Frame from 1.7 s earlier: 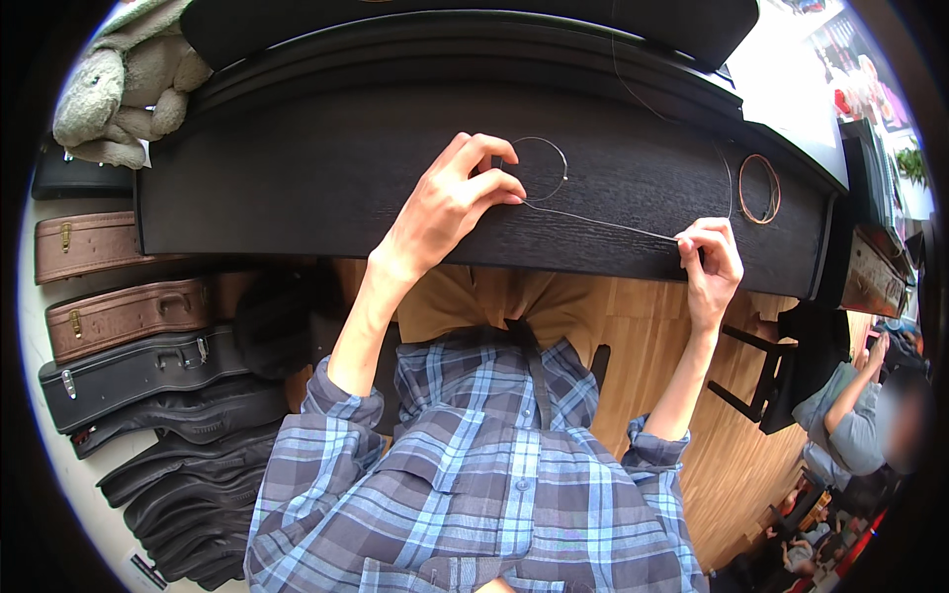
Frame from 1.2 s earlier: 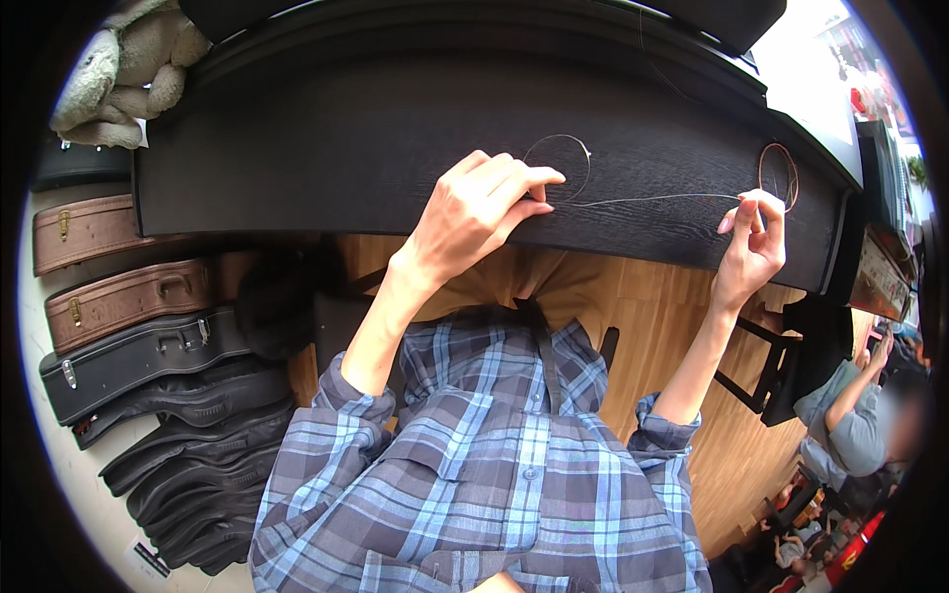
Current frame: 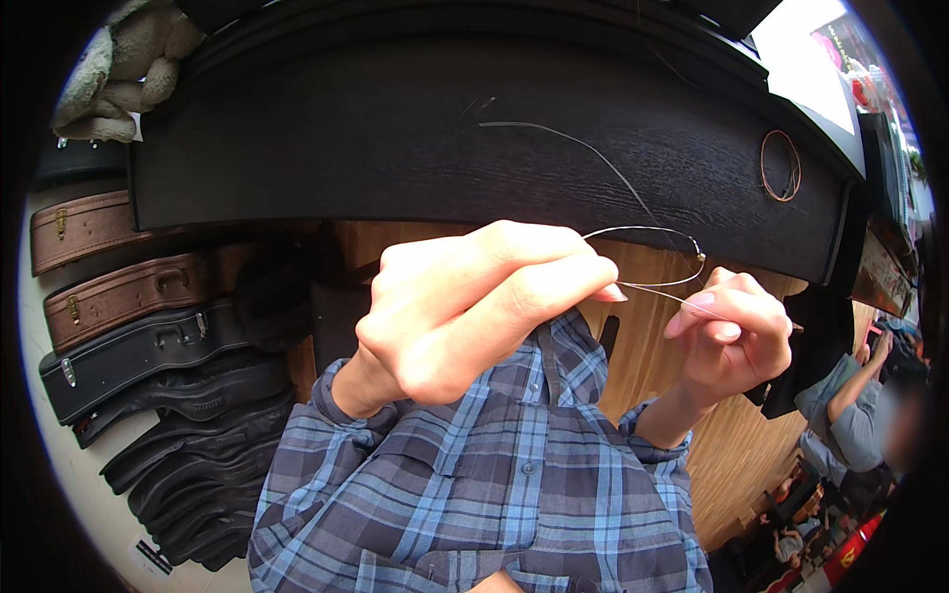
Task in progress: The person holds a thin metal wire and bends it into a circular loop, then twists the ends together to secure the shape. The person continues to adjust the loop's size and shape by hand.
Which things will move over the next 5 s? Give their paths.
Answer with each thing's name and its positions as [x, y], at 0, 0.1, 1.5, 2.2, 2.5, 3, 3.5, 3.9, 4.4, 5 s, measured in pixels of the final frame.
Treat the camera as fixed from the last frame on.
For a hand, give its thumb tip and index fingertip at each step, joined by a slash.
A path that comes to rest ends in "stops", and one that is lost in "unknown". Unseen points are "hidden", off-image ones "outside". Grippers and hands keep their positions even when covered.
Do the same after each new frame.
thin silver guitar string: [660, 283] [657, 281] [619, 314] [617, 212] [598, 308] [662, 235] [652, 252] [607, 307] [609, 217] [605, 221]
left hand: [591, 279]/[594, 247] [587, 277]/[588, 252] [580, 281]/[589, 278] [616, 255]/[607, 236] [610, 233]/[596, 220] [602, 211]/[587, 202] [607, 242]/[608, 228] [556, 191]/[561, 192] [561, 191]/[553, 183] [587, 217]/[576, 202]
right hand: [689, 335]/[695, 286] [703, 335]/[701, 284] [629, 319]/[649, 290] [612, 287]/[620, 272] [610, 276]/[635, 257] [663, 339]/[704, 300] [717, 265]/[706, 247] [595, 264]/[593, 249] [687, 255]/[685, 240] [589, 248]/[606, 229]

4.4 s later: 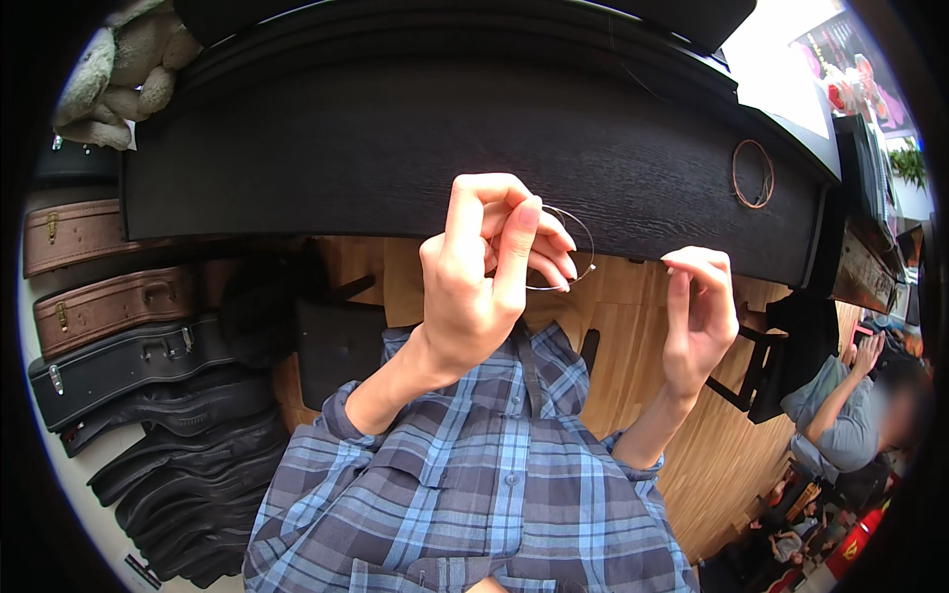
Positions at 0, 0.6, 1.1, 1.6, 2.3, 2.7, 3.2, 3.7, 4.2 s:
thin silver guitar string: [587, 234] [583, 238] [598, 283] [594, 304] [564, 260] [591, 231] [582, 233] [584, 238] [560, 229]
left hand: [540, 210]/[533, 203] [565, 234]/[555, 220] [557, 274]/[559, 254] [548, 289]/[557, 273] [503, 221]/[492, 205] [531, 229]/[539, 210] [524, 239]/[554, 230] [519, 241]/[546, 233] [498, 202]/[499, 205]
right hand: [664, 268]/[661, 254] [568, 264]/[584, 246] [616, 304]/[617, 298] [660, 309]/[647, 321] [582, 258]/[589, 268] [555, 279]/[565, 280] [600, 293]/[606, 236] [620, 262]/[603, 254] [737, 294]/[691, 291]

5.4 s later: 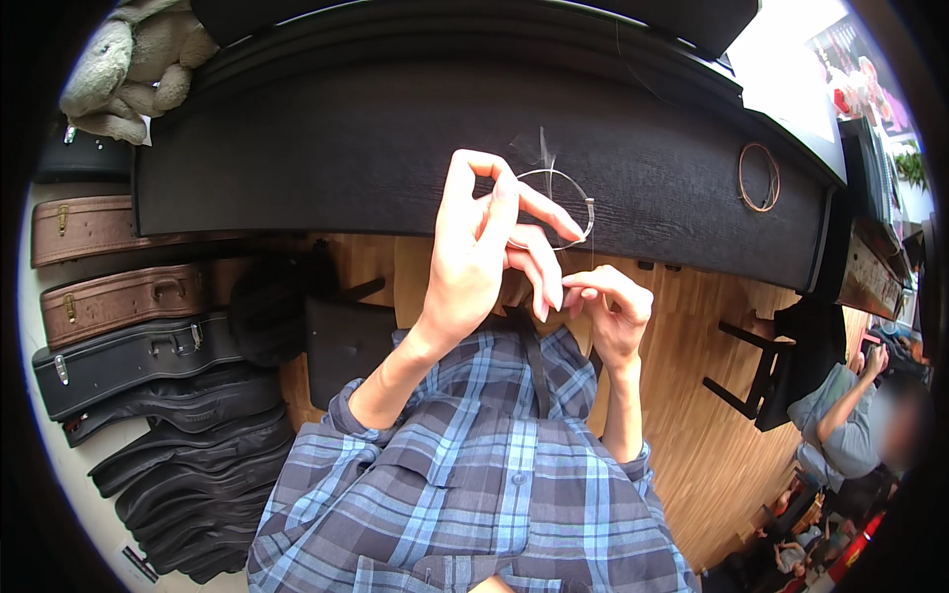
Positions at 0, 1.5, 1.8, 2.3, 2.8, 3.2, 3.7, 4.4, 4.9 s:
thin silver guitar string: [578, 188] [557, 146] [550, 148] [565, 169] [584, 207] [576, 186] [576, 183] [527, 138] [540, 121]
left hand: [508, 176]/[508, 187] [464, 138]/[485, 155] [464, 144]/[479, 159] [466, 147]/[483, 166] [524, 193]/[527, 205] [509, 178]/[509, 186] [503, 178]/[504, 183] [446, 146]/[457, 158] [484, 167]/[491, 172]
right hand: [574, 284]/[566, 279] [561, 270]/[537, 246] [567, 264]/[536, 245] [557, 269]/[536, 247] [564, 258]/[546, 236] [573, 267]/[588, 237] [530, 259]/[542, 248] [769, 292]/[760, 286] [685, 256]/[743, 253]

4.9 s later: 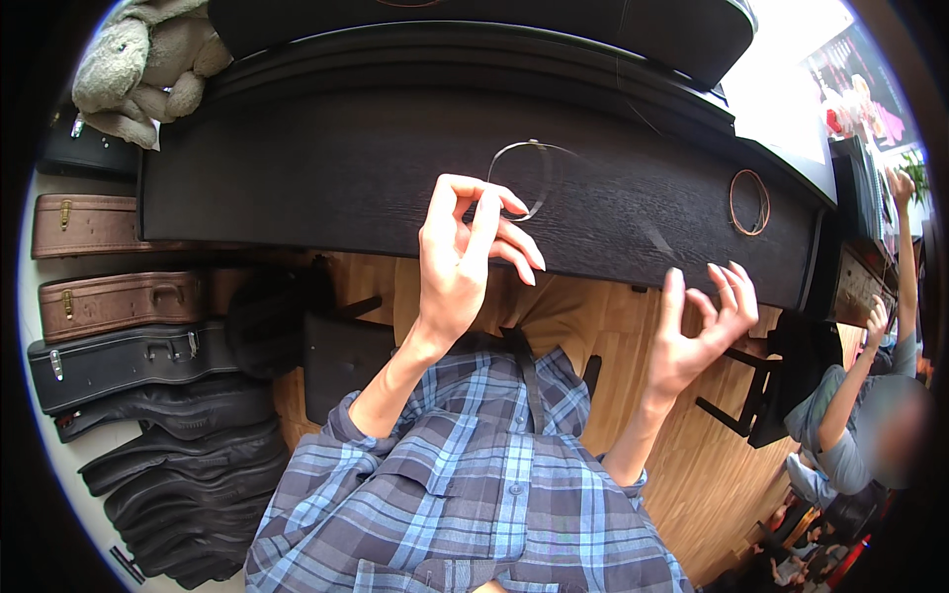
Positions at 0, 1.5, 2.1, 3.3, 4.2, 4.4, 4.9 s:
thin silver guitar string: [543, 153] [563, 206] [560, 285] [555, 215] [546, 222] [552, 224] [559, 233]
left hand: [489, 195]/[495, 200] [524, 226]/[531, 230] [556, 231]/[549, 254] [538, 217]/[528, 215] [540, 222]/[530, 216] [544, 226]/[534, 219] [544, 226]/[542, 233]
right hand: [677, 280]/[732, 275] [585, 235]/[582, 233] [577, 247]/[572, 242] [561, 257]/[559, 226] [551, 263]/[550, 226] [552, 266]/[557, 228] [570, 266]/[567, 250]

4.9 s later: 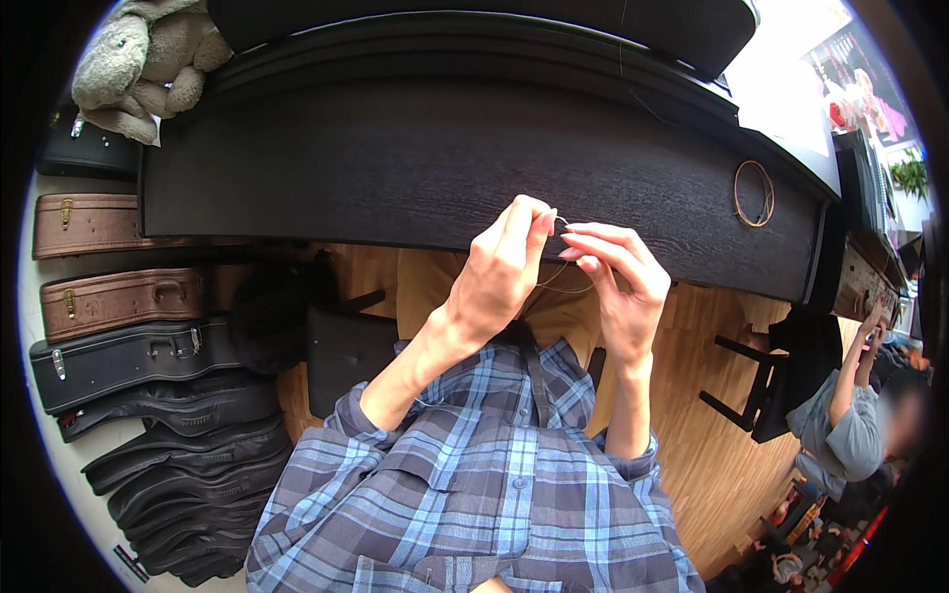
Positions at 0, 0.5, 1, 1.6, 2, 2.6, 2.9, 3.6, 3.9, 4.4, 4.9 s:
thin silver guitar string: [564, 222] [579, 242] [572, 245] [563, 230] [554, 221] [558, 224] [564, 229] [570, 249] [572, 248] [570, 232] [569, 246]
left hand: [549, 215]/[547, 223] [550, 223]/[547, 248] [536, 219]/[537, 245] [517, 207]/[521, 236] [505, 202]/[512, 227] [507, 208]/[512, 233] [515, 215]/[519, 240] [526, 236]/[524, 252] [512, 234]/[515, 248] [523, 234]/[528, 259] [506, 225]/[512, 256]
right hand: [575, 256]/[572, 239] [653, 261]/[624, 249] [674, 256]/[669, 264] [648, 263]/[627, 225] [584, 310]/[632, 237] [594, 269]/[587, 250] [544, 287]/[541, 280] [547, 288]/[560, 282] [561, 275]/[573, 273] [567, 264]/[579, 264] [611, 271]/[623, 272]

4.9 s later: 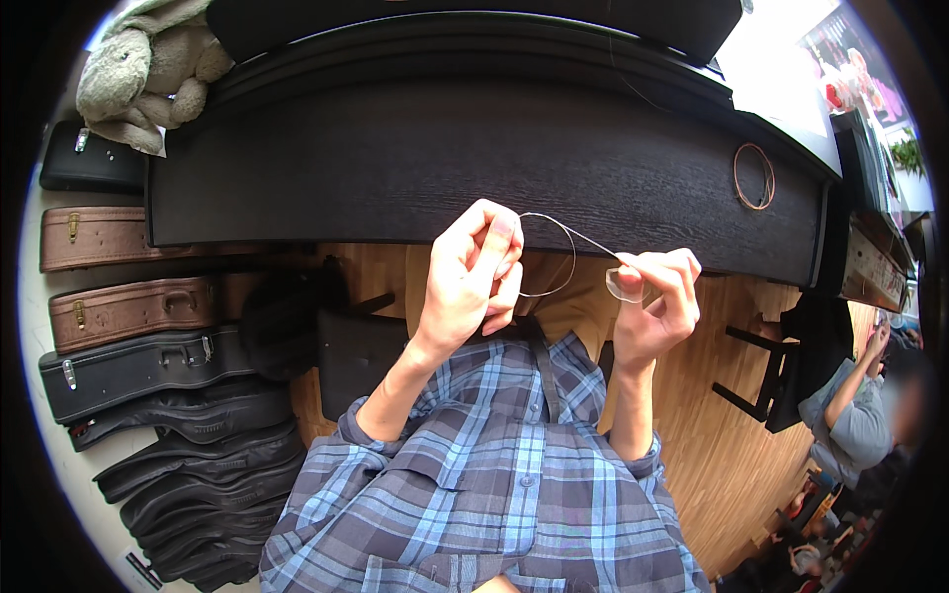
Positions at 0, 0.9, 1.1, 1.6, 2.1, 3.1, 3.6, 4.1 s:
thin silver guitar string: [569, 236] [567, 205] [574, 208] [582, 219] [583, 222] [585, 237] [573, 237] [573, 222]
left hand: [506, 217]/[513, 247] [492, 196]/[514, 223] [502, 202]/[523, 226] [515, 209]/[529, 233] [540, 234]/[545, 243] [553, 260]/[558, 243] [561, 253]/[560, 245] [550, 241]/[551, 242]
right hand: [614, 259]/[625, 259] [577, 264]/[572, 259] [577, 263]/[571, 262] [605, 259]/[680, 236] [545, 265]/[561, 249] [560, 265]/[574, 257] [558, 257]/[572, 246] [554, 258]/[570, 255]

